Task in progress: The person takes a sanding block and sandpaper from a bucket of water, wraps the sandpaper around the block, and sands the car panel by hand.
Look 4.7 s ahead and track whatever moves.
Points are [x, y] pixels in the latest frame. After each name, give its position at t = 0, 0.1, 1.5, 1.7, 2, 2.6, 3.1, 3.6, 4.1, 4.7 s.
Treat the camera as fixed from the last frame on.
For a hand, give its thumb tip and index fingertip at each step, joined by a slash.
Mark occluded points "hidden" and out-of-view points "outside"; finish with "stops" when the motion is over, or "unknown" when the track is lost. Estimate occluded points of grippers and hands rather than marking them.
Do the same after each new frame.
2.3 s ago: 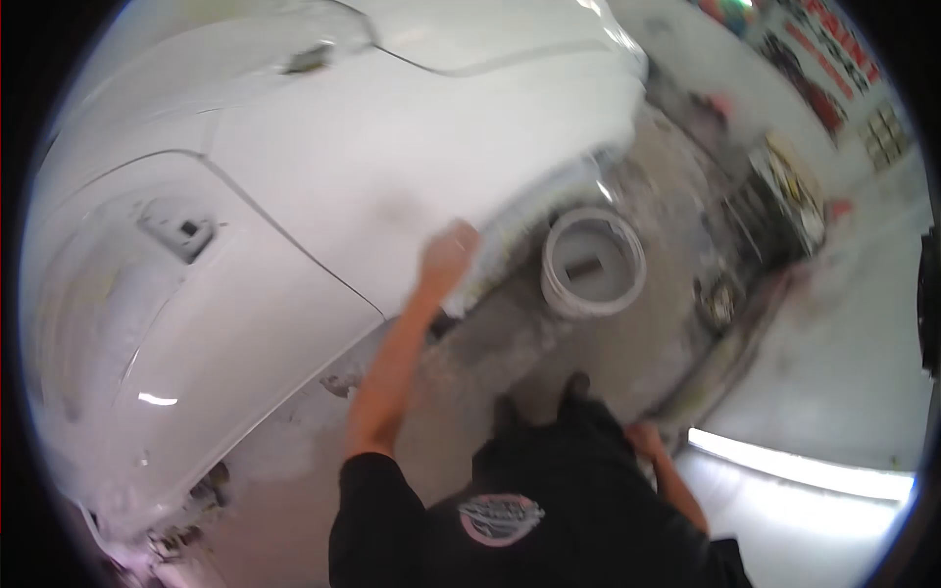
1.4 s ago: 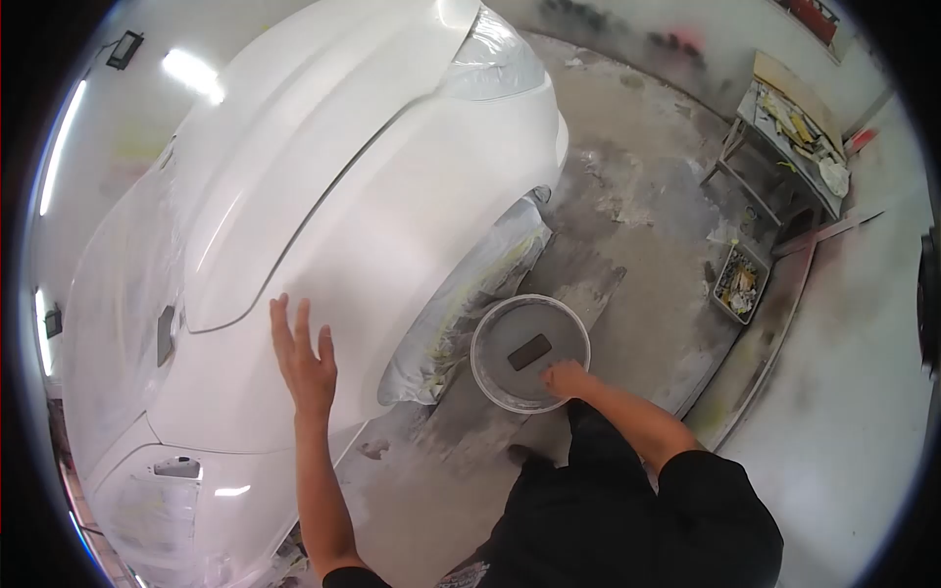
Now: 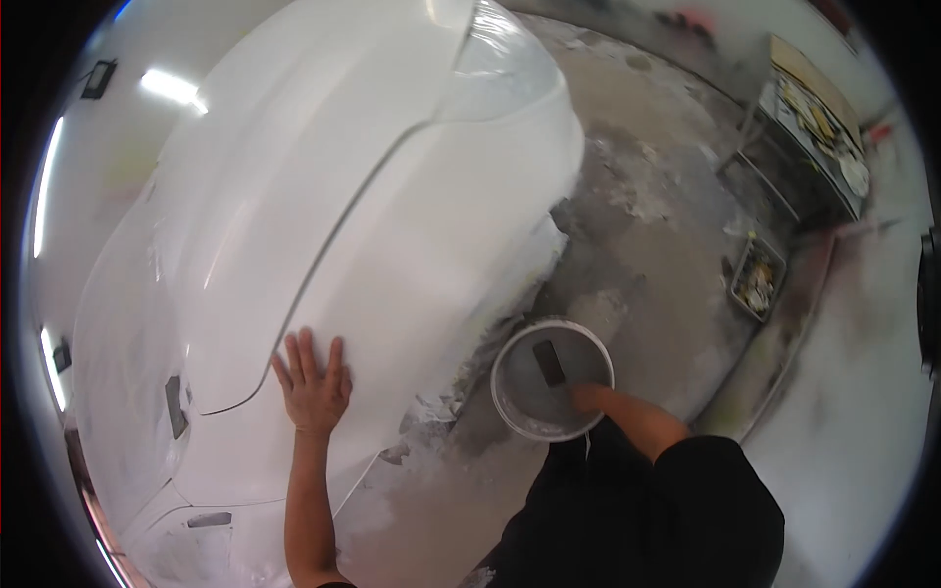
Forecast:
white plastic bucket: [551, 379] [551, 379] [551, 379] [551, 379] [551, 379] [546, 415] [557, 386] [559, 382] [531, 419] [480, 475]
left hand: [338, 366]/[335, 335] [338, 365]/[336, 335] [505, 459]/[503, 453] [533, 448]/[528, 446] [575, 463]/[577, 461] [536, 437]/[525, 432] [547, 425]/[532, 423] [547, 428]/[537, 422] [517, 451]/[507, 442] [471, 492]/[465, 483]
right hand: [575, 404]/[571, 397] [573, 404]/[571, 397] [609, 374]/[599, 359] [613, 366]/[602, 351] [613, 362]/[601, 351] [615, 367]/[609, 338] [616, 368]/[618, 336] [614, 350]/[609, 325] [578, 404]/[573, 380] [506, 475]/[506, 455]

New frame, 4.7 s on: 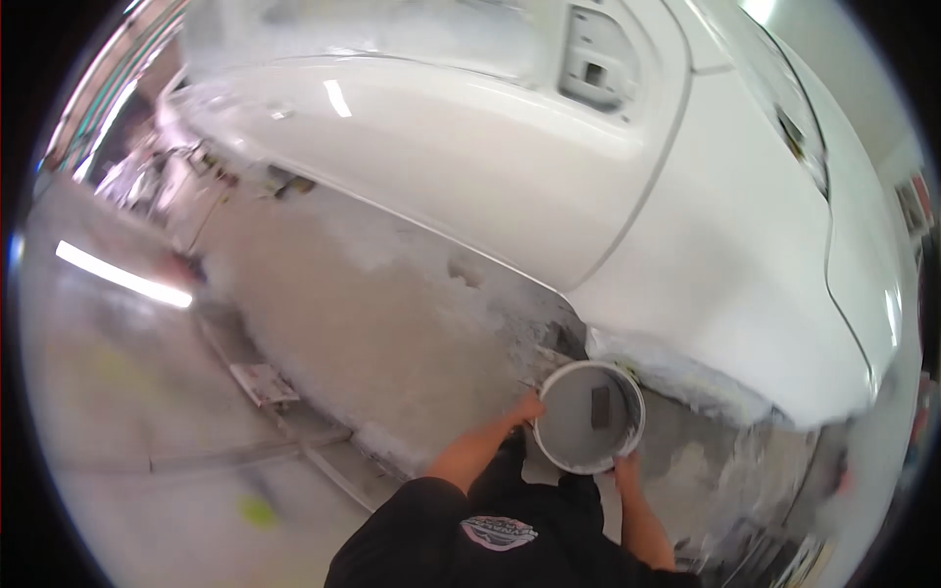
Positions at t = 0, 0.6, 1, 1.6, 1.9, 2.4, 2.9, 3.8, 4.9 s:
dark sanding block: [600, 407] [600, 407] hidden hidden hidden [613, 415] [625, 425] [601, 426] [614, 433]
wet yellow sandpaper sheet: hidden hidden hidden hidden hidden [586, 414] [583, 422] [578, 441] [592, 427]
left hand: [544, 405]/[540, 390] [558, 412]/[561, 389] [568, 414]/[562, 399] [569, 422]/[563, 423] [565, 414]/[564, 419] [588, 405]/[593, 403] [578, 411]/[586, 401] [578, 418]/[572, 404] [587, 416]/[592, 404]
right hand: [611, 449]/[619, 438] [607, 460]/[616, 441] [587, 405]/[601, 396] [588, 416]/[592, 417] [588, 412]/[591, 414] [593, 423]/[584, 424] [617, 432]/[619, 408] [602, 439]/[605, 428] [606, 433]/[614, 408]

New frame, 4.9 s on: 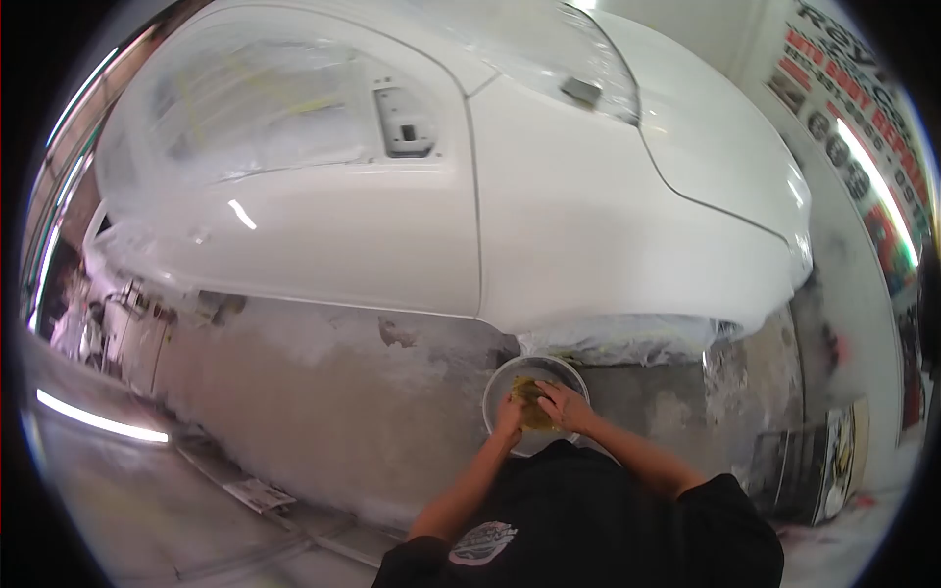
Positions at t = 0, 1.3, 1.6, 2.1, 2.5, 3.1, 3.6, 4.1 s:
dark sanding block: [547, 400] [657, 381] [682, 370] [698, 370] [694, 359] [667, 372] [579, 408] [551, 419]
wet yellow sandpaper sheet: [531, 406] [556, 400] [570, 388] [577, 383] [581, 383] [568, 380] [533, 404] [525, 419]
left hand: [525, 400]/[526, 389] [542, 381]/[548, 376] [556, 371]/[565, 367] [564, 369]/[576, 364] [558, 369]/[568, 364] [568, 378]/[571, 370] [541, 401]/[538, 392] [531, 417]/[523, 408]
right hand: [541, 402]/[540, 381] [567, 407]/[568, 374] [582, 399]/[584, 368] [592, 392]/[594, 366] [613, 370]/[603, 360] [581, 401]/[582, 373] [594, 338]/[589, 328] [588, 100]/[593, 89]

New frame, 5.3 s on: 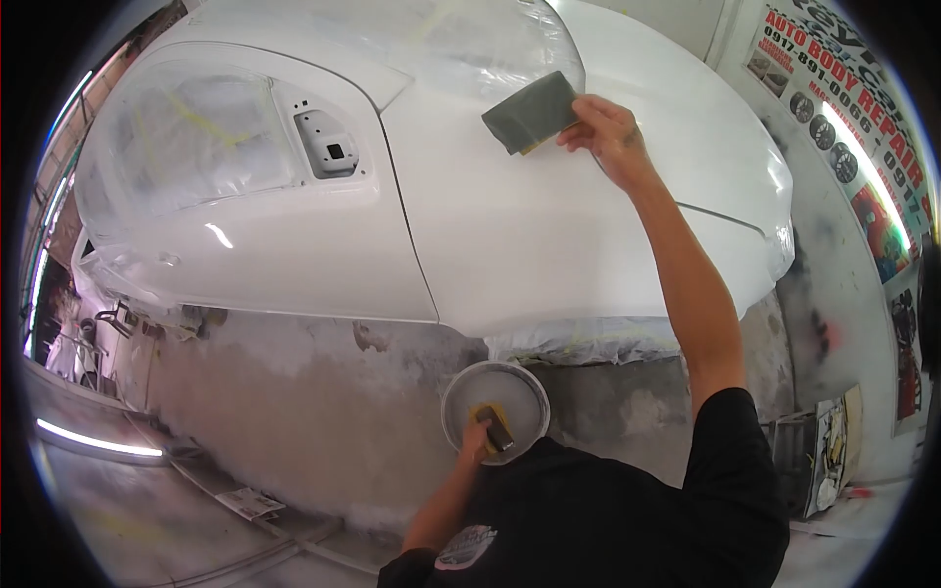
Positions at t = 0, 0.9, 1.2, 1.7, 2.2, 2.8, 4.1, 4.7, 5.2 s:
folded grey sandpaper sheet: [531, 113] [514, 303] [489, 329] [495, 356] [504, 355] [491, 355] [518, 361] stops
yellow 3M 2000 sandpaper sheet: hidden hidden hidden [481, 354] [470, 365] [475, 353] hidden hidden [504, 354]
left hand: [491, 418]/[488, 409] [479, 389]/[470, 374] [497, 355]/[477, 323] [478, 357]/[484, 346] [447, 355]/[456, 352] [493, 370]/[482, 347] [471, 355]/[478, 352] [477, 359]/[485, 355] [491, 360]/[506, 350]
right hand: [579, 102]/[561, 105] [529, 280]/[531, 288] [501, 323]/[501, 324] [505, 336]/[498, 343] [524, 329]/[517, 333] [503, 343]/[493, 346] [557, 335]/[546, 329] [555, 342]/[547, 327] [529, 367]/[525, 335]

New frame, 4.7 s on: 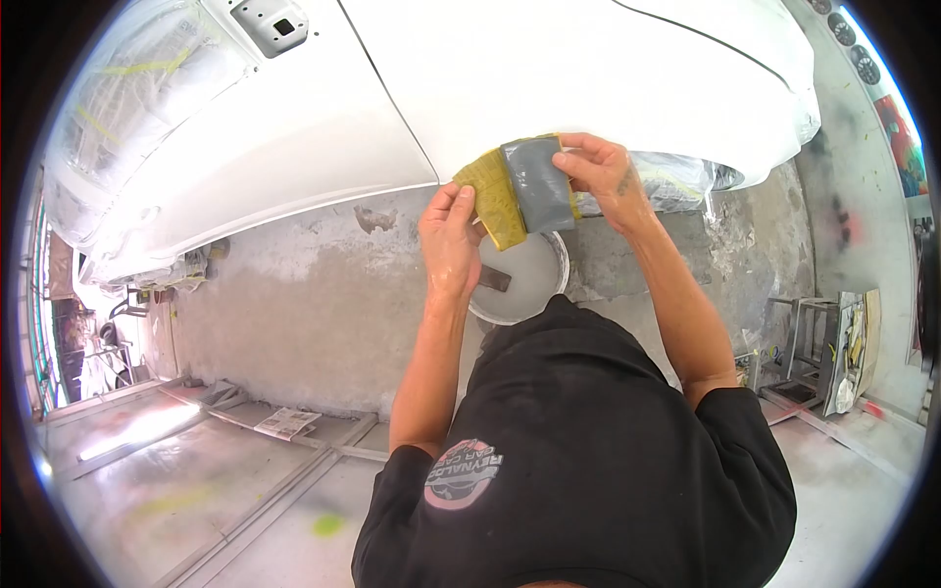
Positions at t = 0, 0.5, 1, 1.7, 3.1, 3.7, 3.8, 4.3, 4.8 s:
folded grey sandpaper sheet: [519, 190] [514, 184] [527, 191] [522, 192] [511, 197] [477, 212] [473, 214] [497, 229] [493, 212]
yellow 3M 2000 sandpaper sheet: hidden [497, 176] [495, 201] [482, 188] [520, 194] [539, 175] [541, 184] [549, 223] [526, 247]
left hand: [467, 188]/[476, 183] [482, 184]/[500, 173] [468, 190]/[478, 175] [488, 194]/[497, 183] [492, 193]/[517, 190] [439, 195]/[452, 191] [437, 198]/[448, 194] [477, 204]/[477, 206] [489, 209]/[483, 225]
right hand: [559, 158]/[548, 144] [529, 187]/[521, 153] [555, 174]/[538, 157] [553, 168]/[530, 164] [531, 200]/[528, 190] [587, 171]/[574, 170] [587, 173]/[574, 169] [557, 203]/[548, 207] [538, 214]/[539, 218]

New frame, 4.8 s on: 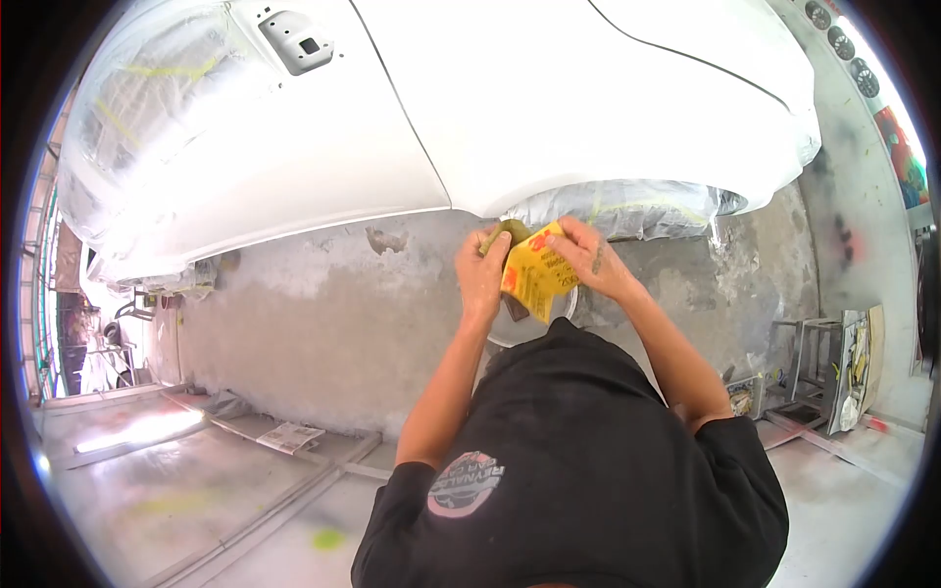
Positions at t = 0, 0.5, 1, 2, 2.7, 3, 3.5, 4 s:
dark sanding block: [516, 307] [516, 307] [516, 307] [516, 307] [516, 307] [516, 307] [516, 307] [506, 282]
folded grey sandpaper sheet: [507, 237] [495, 235] [495, 246] [510, 276] [533, 271] [535, 273] [516, 257] [533, 283]
yellow 3M 2000 sandpaper sheet: [538, 270] [532, 264] [534, 277] [538, 265] [545, 254] [548, 251] hidden hidden
left hand: [504, 234]/[497, 249] [494, 234]/[487, 248] [493, 240]/[488, 253] [502, 252]/[497, 262] [502, 254]/[507, 244] [521, 267]/[503, 239] [502, 258]/[486, 235] [516, 304]/[502, 288]
right hand: [550, 239]/[551, 243] [543, 236]/[532, 242] [536, 244]/[522, 248] [546, 241]/[537, 242] [548, 239]/[538, 239] [543, 239]/[538, 245] [542, 263]/[538, 248] [535, 290]/[533, 284]

